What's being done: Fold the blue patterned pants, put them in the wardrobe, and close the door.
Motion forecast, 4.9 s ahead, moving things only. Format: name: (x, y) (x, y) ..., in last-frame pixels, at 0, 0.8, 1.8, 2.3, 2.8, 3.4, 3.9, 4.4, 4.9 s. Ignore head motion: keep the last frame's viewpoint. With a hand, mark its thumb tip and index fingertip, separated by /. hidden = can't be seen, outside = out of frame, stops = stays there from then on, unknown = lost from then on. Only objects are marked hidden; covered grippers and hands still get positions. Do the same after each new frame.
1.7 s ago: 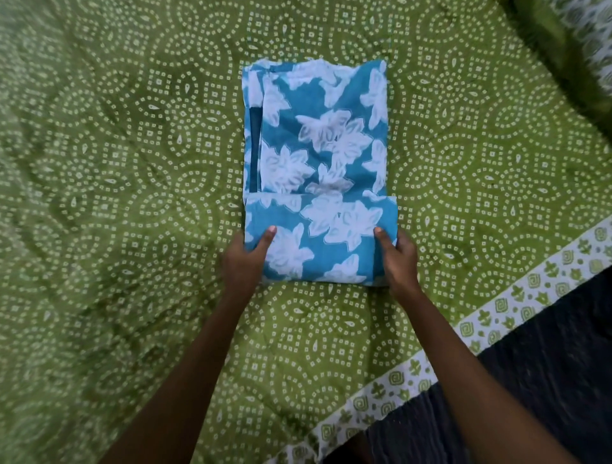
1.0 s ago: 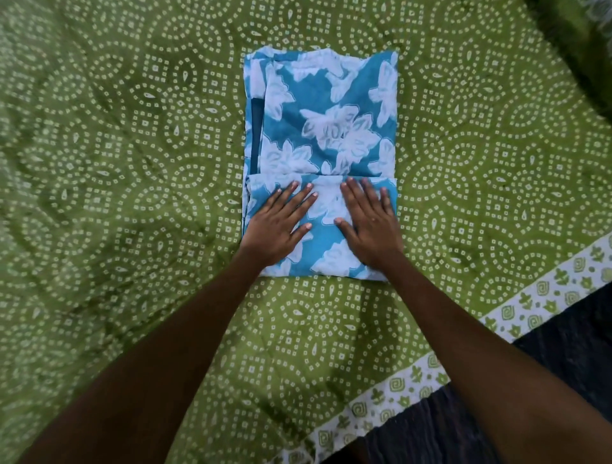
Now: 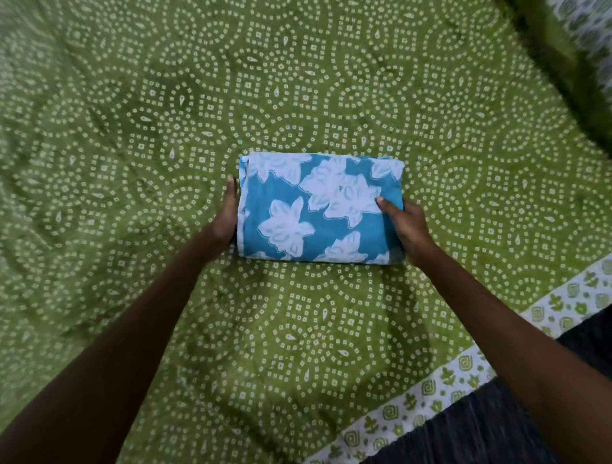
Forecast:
blue floral pants: (320, 208) (318, 203) (333, 319) hidden hidden hidden hidden hidden hidden
left hand: (240, 182)/(271, 193) (316, 182)/(309, 152) (275, 247)/(276, 254) unknown
right hand: (377, 196)/(375, 197) (333, 174)/(344, 145) (403, 286)/(404, 280) unknown

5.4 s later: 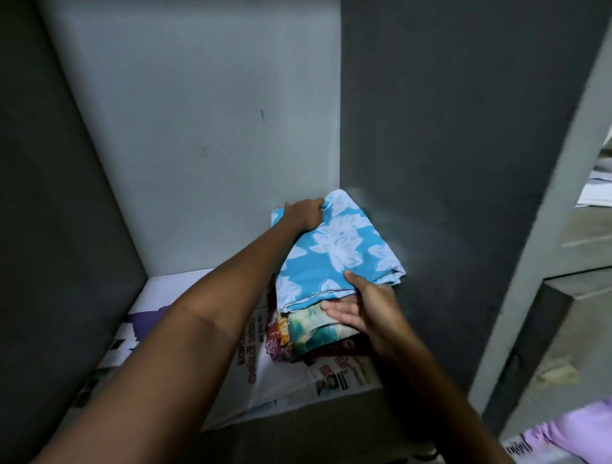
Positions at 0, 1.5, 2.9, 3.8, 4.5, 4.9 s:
blue floral pants: (337, 252) (377, 284) (377, 284) (377, 284) hidden hidden
left hand: (321, 209)/(322, 202) outside/(357, 427) unknown
right hand: (343, 274)/(336, 286) outside/(396, 456) unknown

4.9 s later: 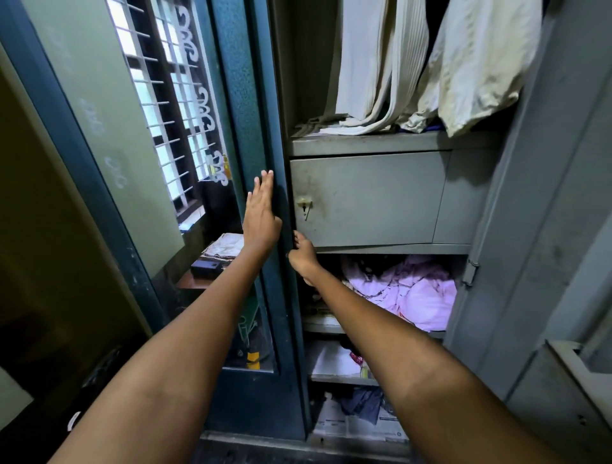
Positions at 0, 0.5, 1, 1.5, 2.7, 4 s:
mirrored wardrobe door: (186, 210) (160, 221) (108, 288) stops
plain teal metal wardrobe door: (547, 254) (547, 254) (547, 254) (541, 277) (411, 215) (429, 219)
left hand: (263, 221)/(265, 171) (285, 229)/(273, 184) (556, 362)/(539, 308) outside (274, 223)/(250, 173) (305, 182)/(283, 160)
right hand: (291, 257)/(291, 235) (341, 294)/(355, 269) (495, 440)/(505, 392) outside (301, 290)/(313, 288) (318, 268)/(314, 266)

